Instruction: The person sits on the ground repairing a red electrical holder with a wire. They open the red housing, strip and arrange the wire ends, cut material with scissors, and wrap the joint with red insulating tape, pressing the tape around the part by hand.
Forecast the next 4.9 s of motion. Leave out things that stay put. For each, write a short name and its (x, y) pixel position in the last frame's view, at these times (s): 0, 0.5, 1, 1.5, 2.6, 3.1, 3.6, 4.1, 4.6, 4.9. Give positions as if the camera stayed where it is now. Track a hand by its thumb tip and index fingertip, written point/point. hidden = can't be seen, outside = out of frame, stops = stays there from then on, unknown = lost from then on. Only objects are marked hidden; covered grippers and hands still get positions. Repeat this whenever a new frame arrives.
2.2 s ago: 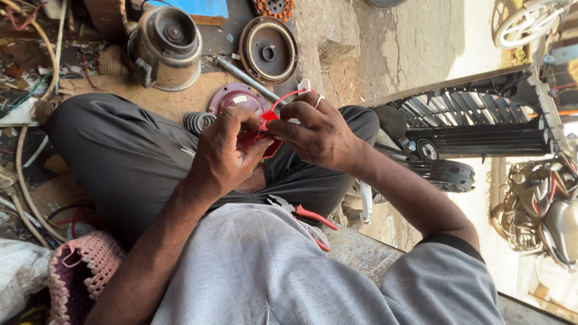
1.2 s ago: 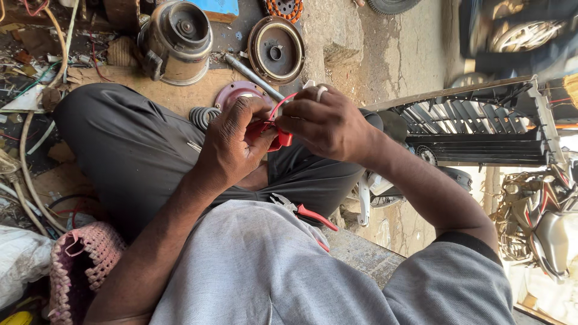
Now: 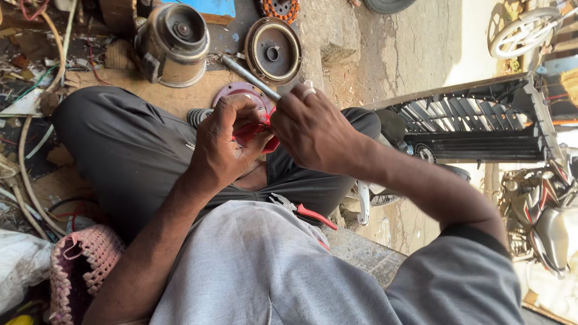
left hand: (273, 135)/(254, 106) (264, 132)/(260, 109) (259, 122)/(257, 114) (257, 115)/(255, 107) (262, 117)/(258, 109) (257, 138)/(256, 117) (260, 134)/(249, 120) (262, 128)/(258, 113) (256, 126)/(253, 115) (254, 122)/(250, 113)
right hand: (280, 136)/(279, 120) (274, 133)/(276, 117) (269, 128)/(269, 113) (270, 128)/(272, 111) (282, 121)/(270, 104) (274, 129)/(269, 119) (265, 121)/(268, 110) (270, 105)/(269, 87) (271, 117)/(266, 106) (273, 123)/(260, 96)

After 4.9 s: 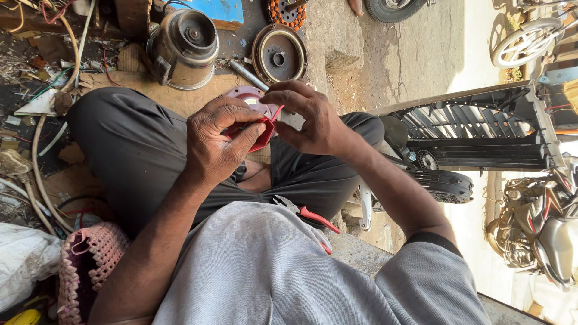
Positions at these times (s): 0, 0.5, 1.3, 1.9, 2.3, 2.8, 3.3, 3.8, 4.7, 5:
left hand: (261, 125)/(258, 116) (262, 123)/(257, 114) (271, 123)/(270, 112) (275, 132)/(264, 115) (272, 128)/(261, 109) (271, 167)/(251, 106) (260, 155)/(249, 116) (260, 149)/(256, 129) (257, 132)/(256, 122) (256, 128)/(254, 119)
right hand: (279, 126)/(268, 100) (280, 125)/(278, 117) (288, 141)/(273, 127) (280, 115)/(277, 96) (280, 121)/(282, 107) (274, 127)/(271, 117) (276, 130)/(273, 122) (270, 133)/(267, 126) (267, 131)/(265, 118) (261, 145)/(266, 118)

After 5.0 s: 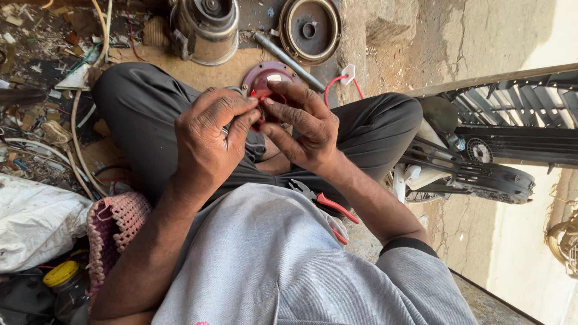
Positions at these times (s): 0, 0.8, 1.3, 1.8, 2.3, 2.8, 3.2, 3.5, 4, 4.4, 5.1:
red plastic holder with red wire: (261, 108) (264, 110) (260, 85) (258, 75) (260, 88) (263, 69) (272, 77) (282, 90) (283, 85) (274, 77) (285, 87)
roll of red insulating tape: hidden hidden hidden hidden hidden hidden hidden (301, 79) (299, 100) (297, 90) (297, 61)
left hand: (256, 111)/(253, 101) (259, 121)/(251, 125) (253, 126)/(242, 87) (253, 105)/(247, 77) (263, 104)/(255, 78) (263, 95)/(253, 67) (269, 97)/(258, 75) (279, 103)/(275, 88) (278, 94)/(293, 61) (276, 84)/(283, 67) (294, 84)/(298, 74)
right hand: (264, 130)/(268, 100) (270, 115)/(269, 111) (258, 107)/(259, 81) (263, 87)/(258, 72) (274, 85)/(280, 71) (250, 113)/(245, 91) (271, 102)/(271, 89) (295, 102)/(296, 83) (301, 121)/(299, 111) (295, 112)/(299, 103) (316, 105)/(305, 53)

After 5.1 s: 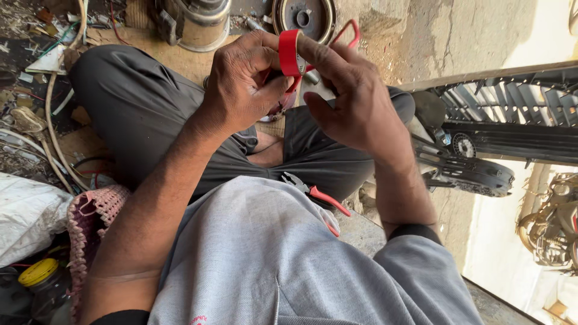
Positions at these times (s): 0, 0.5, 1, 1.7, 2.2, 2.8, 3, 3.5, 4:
red plastic holder with red wire: (278, 79) (262, 65) (251, 60) (272, 70) (262, 70) (256, 64) (267, 69) (275, 63) (271, 65)
roll of red insulating tape: (292, 52) (294, 65) (286, 68) (299, 29) (288, 27) (288, 45) (296, 78) (295, 97) (289, 33)
left hand: (287, 76)/(292, 66) (275, 59)/(262, 55) (273, 51)/(263, 47) (292, 69)/(284, 63) (281, 66)/(268, 61) (273, 59)/(263, 56) (281, 62)/(271, 60) (289, 59)/(277, 57) (288, 65)/(278, 59)
right hand: (311, 100)/(301, 44) (301, 91)/(317, 70) (280, 82)/(292, 50) (304, 37)/(298, 16) (298, 78)/(314, 33) (291, 66)/(291, 47) (293, 89)/(299, 81) (281, 113)/(294, 97) (308, 38)/(304, 38)

